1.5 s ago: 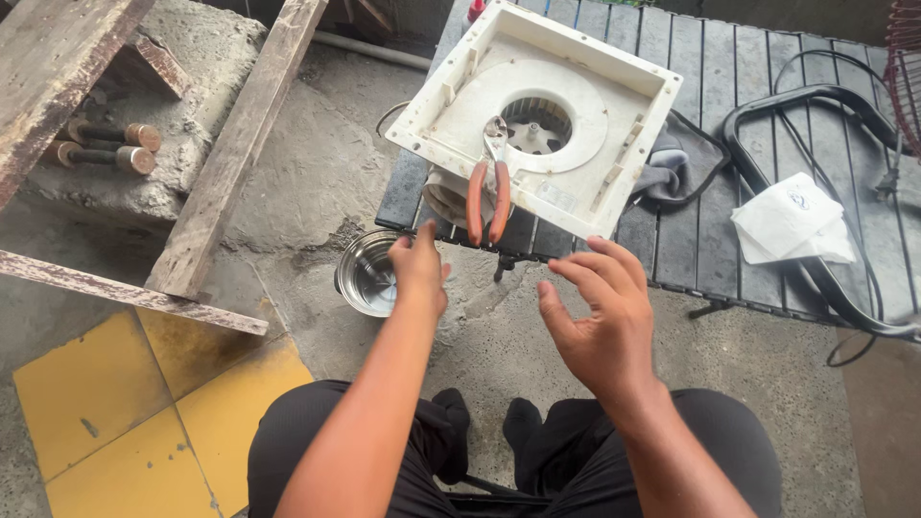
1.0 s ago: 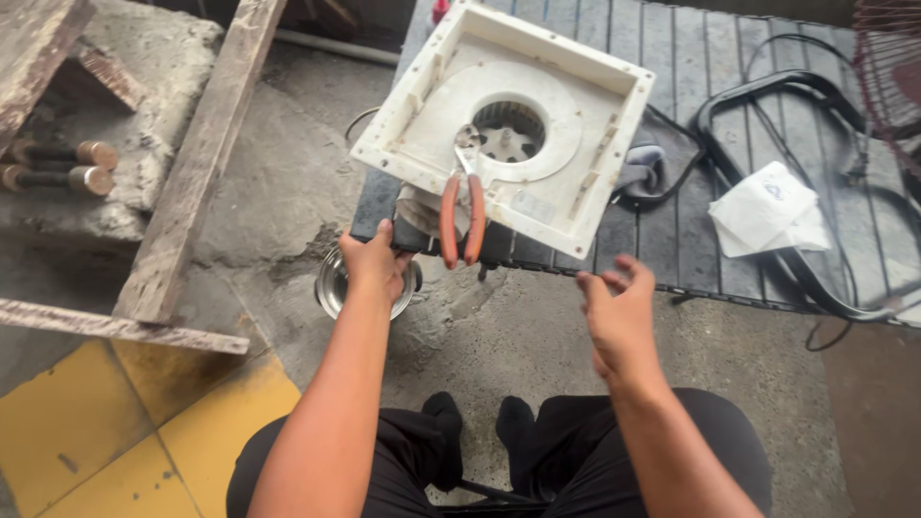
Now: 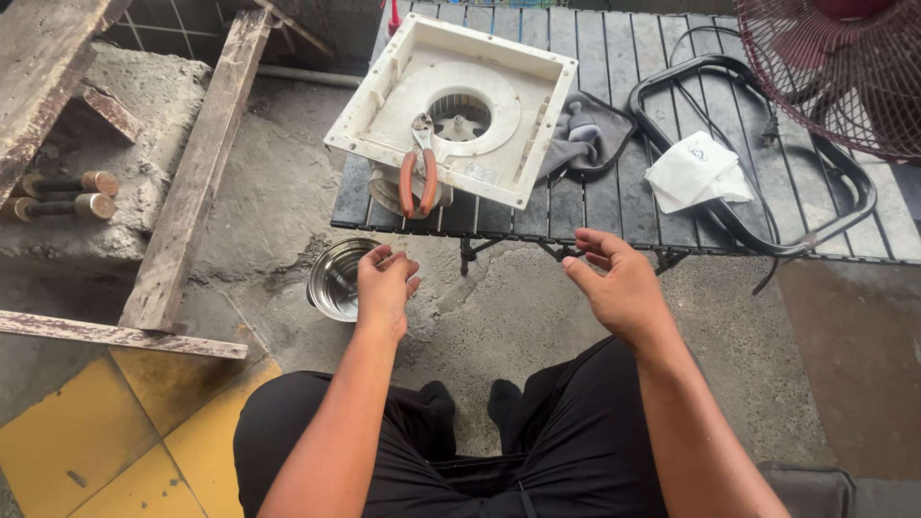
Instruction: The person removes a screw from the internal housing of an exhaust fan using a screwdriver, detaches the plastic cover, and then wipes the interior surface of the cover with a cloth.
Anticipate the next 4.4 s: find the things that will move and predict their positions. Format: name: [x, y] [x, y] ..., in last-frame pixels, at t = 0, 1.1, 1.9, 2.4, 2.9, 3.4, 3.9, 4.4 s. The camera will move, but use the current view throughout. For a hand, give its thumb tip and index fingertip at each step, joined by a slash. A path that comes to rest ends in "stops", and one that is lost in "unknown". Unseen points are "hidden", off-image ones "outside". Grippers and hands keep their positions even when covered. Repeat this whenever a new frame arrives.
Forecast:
white plastic exhaust fan housing: [453, 111] [453, 111] [453, 111] [465, 135] [460, 189] [462, 191] [462, 189] [445, 153]
orange-handled pliers: [420, 163] [420, 163] [420, 163] [420, 163] [420, 163] [420, 163] [420, 163] [439, 196]
grey slatted folding table: [626, 129] [626, 129] [626, 129] [604, 109] [592, 122] [598, 134] [596, 145] [595, 131]
left hand: [407, 262]/[387, 247] [445, 221]/[438, 187] [331, 179]/[324, 180] [367, 189]/[353, 177] [352, 227]/[353, 222] [359, 233]/[352, 236] [360, 225]/[355, 229] [368, 132]/[362, 103]
right hand: [566, 263]/[577, 234] [486, 209]/[482, 167] [526, 266]/[514, 285] [565, 235]/[542, 243] [575, 273]/[550, 284] [577, 271]/[554, 275] [567, 277]/[560, 293] [436, 262]/[412, 232]

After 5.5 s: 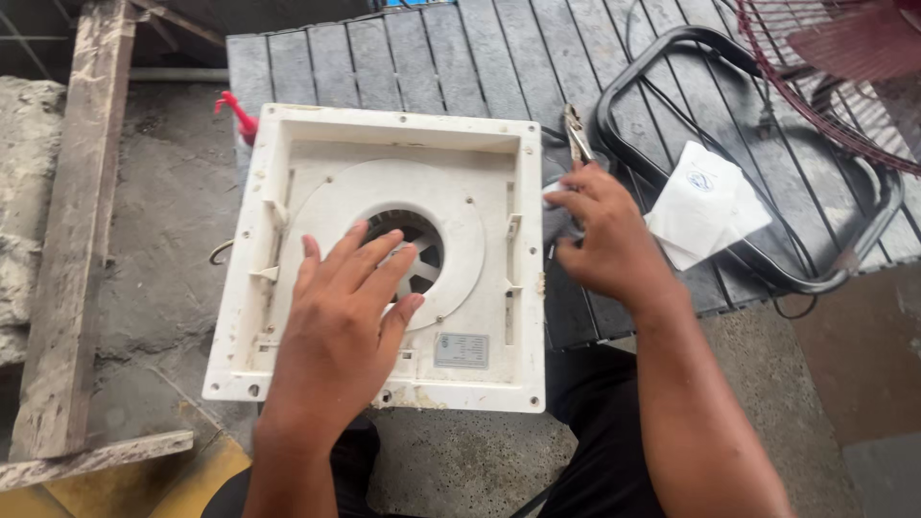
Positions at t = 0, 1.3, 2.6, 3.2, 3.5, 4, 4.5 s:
orange-handled pliers: [580, 155] [558, 188] stops
yellow and black screwdriver: hidden [760, 255] [448, 277] [462, 283] [459, 284] [453, 304] [459, 294]
left hand: [416, 298]/[413, 251] [340, 280]/[358, 267] [453, 317]/[449, 289] [467, 322]/[449, 314] [459, 319]/[452, 303] [463, 325]/[450, 314] [455, 323]/[442, 319]
right hand: [575, 238]/[553, 202] [719, 278]/[702, 190] [452, 311]/[445, 279] [440, 298]/[430, 267] [432, 320]/[421, 269] [449, 316]/[426, 256] [455, 307]/[428, 273]

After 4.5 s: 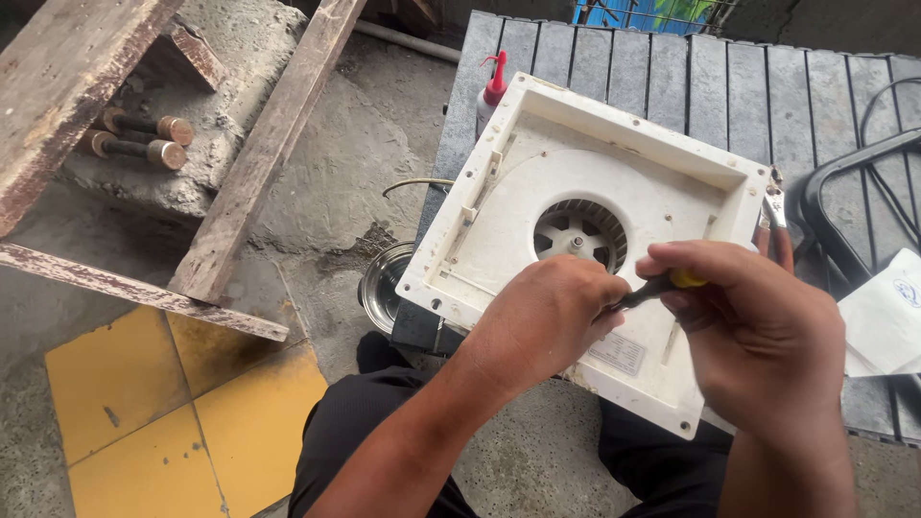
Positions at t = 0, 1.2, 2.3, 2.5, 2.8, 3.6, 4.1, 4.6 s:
yellow and black screwdriver: [655, 288] [635, 288] [648, 283] [641, 288] [647, 290] [660, 289] [752, 238] [780, 169]
left hand: [623, 316]/[608, 308] [613, 326]/[604, 296] [607, 320]/[592, 305] [606, 330]/[589, 308] [603, 324]/[597, 310] [604, 324]/[600, 310] [618, 293]/[612, 281] [674, 207]/[682, 196]
right hand: [660, 296]/[658, 253] [619, 314]/[630, 275] [635, 302]/[640, 248] [627, 310]/[638, 257] [638, 302]/[648, 246] [661, 297]/[672, 240] [736, 251]/[787, 196] [760, 174]/[809, 119]

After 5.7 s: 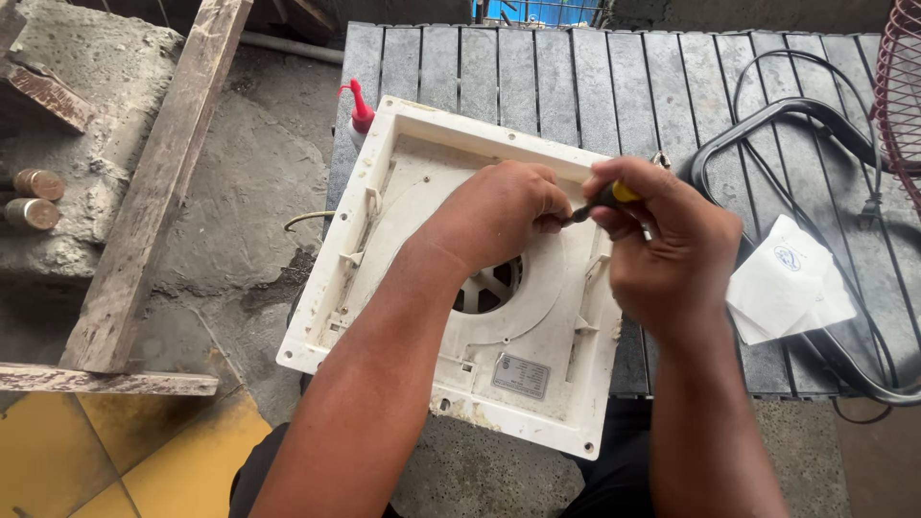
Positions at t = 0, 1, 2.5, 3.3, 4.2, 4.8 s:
right hand: [595, 201]/[602, 166] [574, 197]/[587, 163] [582, 188]/[596, 144] [597, 193]/[608, 141] [588, 186]/[612, 136] [583, 193]/[594, 164]

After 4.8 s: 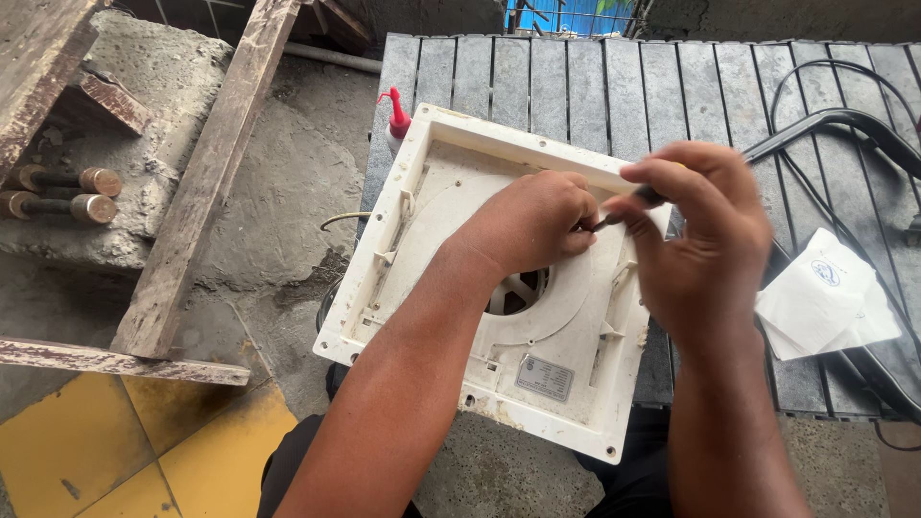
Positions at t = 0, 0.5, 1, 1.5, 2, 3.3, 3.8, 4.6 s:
yellow and black screwdriver: [633, 203] [648, 186] [485, 113] [453, 127] [461, 138] [457, 134] [457, 136] [461, 127]
left hand: [584, 242]/[584, 239] [596, 235]/[590, 229] [433, 191]/[436, 191] [423, 173]/[434, 164] [434, 186]/[441, 175] [431, 179]/[437, 166] [437, 190]/[434, 176] [425, 153]/[437, 143]
right hand: [612, 197]/[624, 170] [639, 187]/[661, 131] [481, 105]/[483, 41] [448, 124]/[451, 79] [427, 138]/[444, 93] [446, 130]/[437, 88] [449, 122]/[437, 74] [451, 124]/[440, 91]

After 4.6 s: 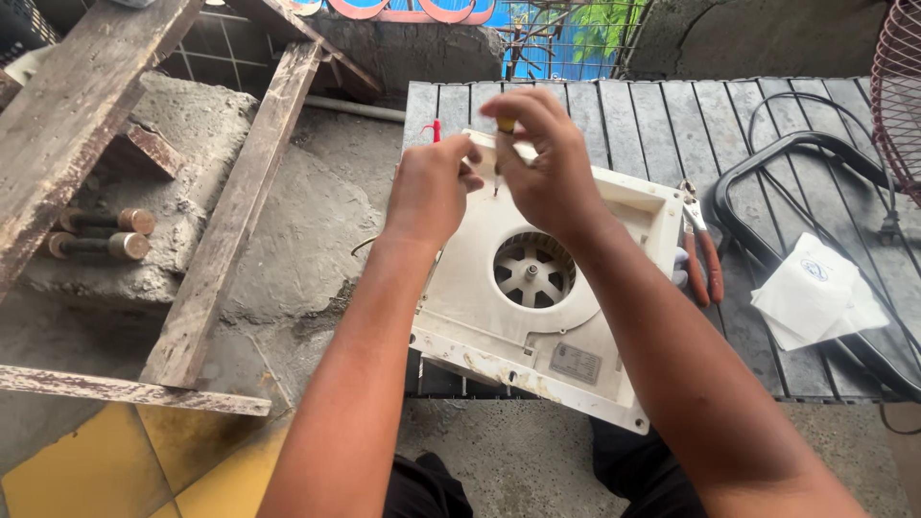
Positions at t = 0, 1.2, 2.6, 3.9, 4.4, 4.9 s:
yellow and black screwdriver: [502, 144] [510, 141] [530, 129] [422, 240] stops
left hand: [463, 171]/[474, 162] [499, 192]/[489, 115] [493, 190]/[491, 192] [390, 239]/[400, 230] [390, 244]/[410, 231] [391, 241]/[410, 228]
right hand: [493, 142]/[487, 115] [503, 141]/[499, 101] [521, 128]/[516, 88] [392, 265]/[387, 221] [400, 260]/[376, 237] [391, 281]/[368, 239]

